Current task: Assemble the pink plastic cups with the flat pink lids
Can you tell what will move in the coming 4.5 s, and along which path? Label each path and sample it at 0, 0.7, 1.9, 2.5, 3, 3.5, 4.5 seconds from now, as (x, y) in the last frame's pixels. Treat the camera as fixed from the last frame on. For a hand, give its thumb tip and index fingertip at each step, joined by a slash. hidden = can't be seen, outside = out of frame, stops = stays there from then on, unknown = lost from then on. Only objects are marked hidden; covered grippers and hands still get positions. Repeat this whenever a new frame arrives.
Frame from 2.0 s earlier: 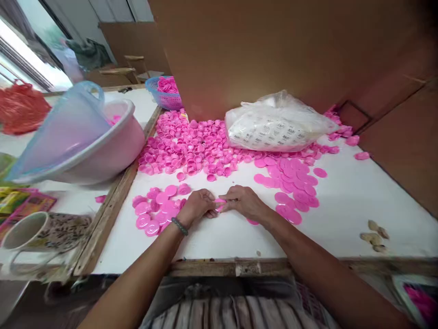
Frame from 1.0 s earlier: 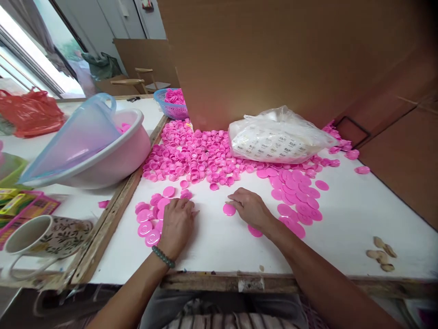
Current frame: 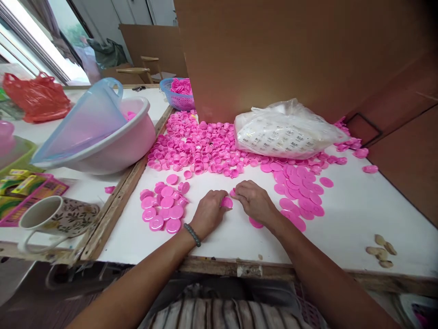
small pink cup: (233, 193) (230, 195) (222, 200) hidden hidden hidden hidden
left hand: (229, 207)/(229, 198) (225, 206)/(221, 197) (227, 199)/(218, 196) (228, 197)/(219, 195) (229, 206)/(219, 200) (231, 207)/(220, 202) (212, 197)/(206, 193)
right hand: (236, 195)/(237, 202) (232, 196)/(232, 202) (225, 205)/(225, 203) (222, 208)/(227, 202) (225, 212)/(224, 209) (226, 210)/(228, 208) (242, 180)/(236, 174)

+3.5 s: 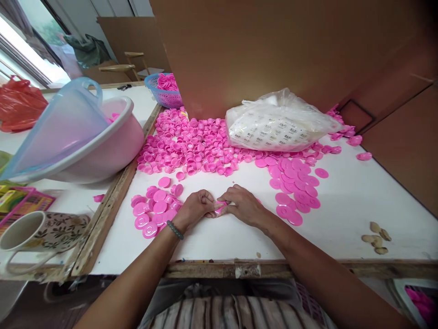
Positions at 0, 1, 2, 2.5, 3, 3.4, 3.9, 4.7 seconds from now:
flat pink lid: (220, 207) hidden (183, 207) stops
flat pink lid: hidden (253, 204) (253, 204) (234, 193) (222, 196) (216, 196) (226, 204) (223, 203)
small pink cup: hidden (230, 172) (238, 182) (238, 177) (222, 191) (217, 194) (222, 197) hidden
left hand: (225, 207)/(214, 202) (204, 198)/(199, 194) (242, 197)/(238, 198) (235, 194)/(232, 194) (225, 199)/(220, 189) (218, 202)/(219, 186) (225, 200)/(218, 197) (225, 201)/(215, 199)
right hand: (221, 209)/(222, 207) (235, 177)/(229, 171) (248, 179)/(245, 181) (239, 177)/(237, 175) (230, 191)/(230, 200) (229, 197)/(223, 204) (226, 192)/(222, 189) (225, 205)/(222, 204)

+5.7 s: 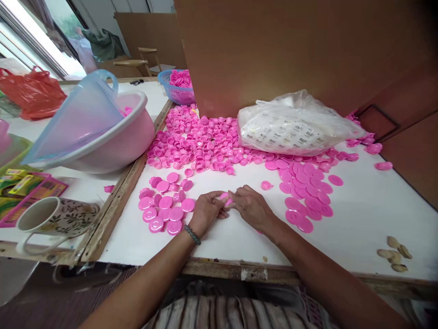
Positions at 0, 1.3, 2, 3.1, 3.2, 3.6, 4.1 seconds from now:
flat pink lid: (225, 198) (200, 197) stops
small pink cup: (266, 186) (248, 187) (228, 200) (234, 198) hidden hidden hidden
left hand: (231, 196)/(230, 194) (234, 203)/(228, 199) (224, 208)/(228, 197) (234, 205)/(234, 198) (234, 203)/(231, 199) (237, 199)/(227, 200) (236, 203)/(226, 201)
right hand: (231, 200)/(229, 200) (248, 189)/(250, 196) (236, 204)/(233, 211) (236, 198)/(233, 201) (239, 196)/(233, 190) (233, 207)/(234, 206) (230, 210)/(231, 203)

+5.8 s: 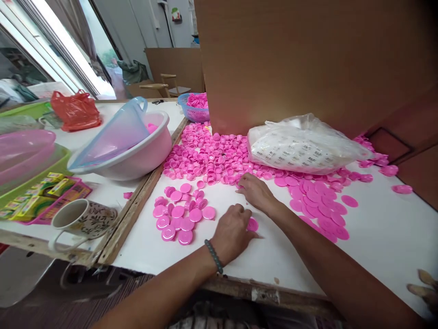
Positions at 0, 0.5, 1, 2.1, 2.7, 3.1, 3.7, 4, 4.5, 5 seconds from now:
flat pink lid: (252, 224) (246, 221) (242, 218) (247, 222) (250, 222) (249, 221) (248, 224) (214, 218) hidden hidden
small pink cup: (240, 186) (249, 214) (242, 216) (243, 216) hidden hidden hidden hidden hidden hidden
flat pink lid: hidden hidden hidden hidden hidden hidden (291, 224) (237, 221) (227, 217) (231, 218)
small pink cup: hidden hidden hidden hidden hidden hidden hidden hidden (205, 180) (244, 199)
left hand: (257, 233)/(250, 223) (246, 223)/(244, 210) (243, 222)/(244, 209) (251, 216)/(240, 214) (252, 219)/(241, 217) (248, 222)/(240, 219) (251, 228)/(250, 216) (215, 220)/(214, 211) (204, 217)/(205, 207) (232, 217)/(229, 214)
right hand: (239, 188)/(242, 192) (256, 218)/(250, 222) (254, 222)/(247, 227) (249, 223)/(245, 222) (246, 228)/(247, 220) (247, 227)/(244, 219) (294, 239)/(288, 225) (239, 213)/(231, 213) (207, 187)/(206, 189) (245, 202)/(243, 207)

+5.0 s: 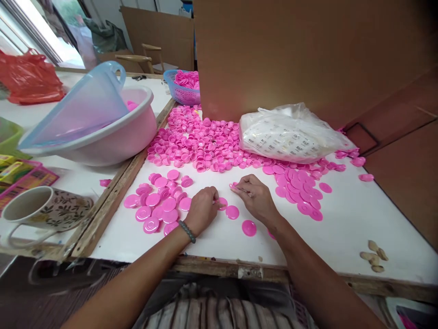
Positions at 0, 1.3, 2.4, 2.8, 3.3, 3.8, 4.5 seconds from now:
flat pink lid: (221, 204) (212, 194) (222, 204) (223, 202) (223, 201) (223, 201) (202, 194)
small pink cup: (234, 186) (212, 191) hidden hidden hidden hidden hidden
small pink cup: hidden hidden hidden hidden hidden (244, 163) (247, 189)
left hand: (221, 203)/(218, 201) (214, 200)/(214, 188) (224, 197)/(216, 197) (222, 196)/(215, 201) (226, 197)/(216, 200) (223, 201)/(223, 200) (230, 204)/(228, 206)
right hand: (236, 189)/(233, 193) (222, 197)/(218, 205) (221, 203)/(224, 203) (220, 205)/(223, 204) (225, 202)/(226, 205) (245, 164)/(244, 167) (248, 191)/(245, 187)

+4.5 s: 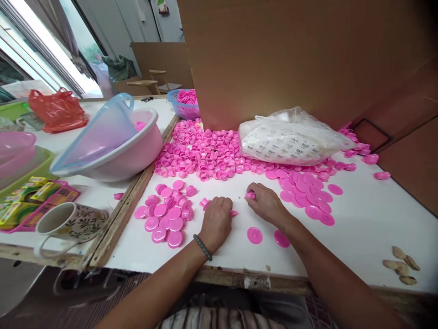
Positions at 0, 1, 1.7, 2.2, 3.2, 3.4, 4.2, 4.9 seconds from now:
flat pink lid: (233, 213) (230, 209) (233, 211) (232, 210) (230, 211) (234, 210) (203, 207) (203, 208)
small pink cup: (250, 196) (230, 206) (230, 205) hidden hidden hidden hidden hidden
flat pink lid: (255, 235) (255, 235) (255, 235) (255, 235) (255, 235) (255, 235) (255, 235) (234, 213)
left hand: (233, 211)/(231, 213) (230, 212)/(230, 205) (235, 207)/(228, 205) (237, 206)/(226, 203) (238, 213)/(226, 208) (239, 212)/(231, 206) (240, 221)/(236, 212) (239, 219)/(236, 205)
right hand: (250, 197)/(247, 194) (241, 209)/(238, 217) (234, 205)/(230, 200) (230, 213)/(232, 211) (232, 216)/(239, 220) (231, 220)/(236, 221) (256, 197)/(256, 199) (237, 170)/(240, 174)

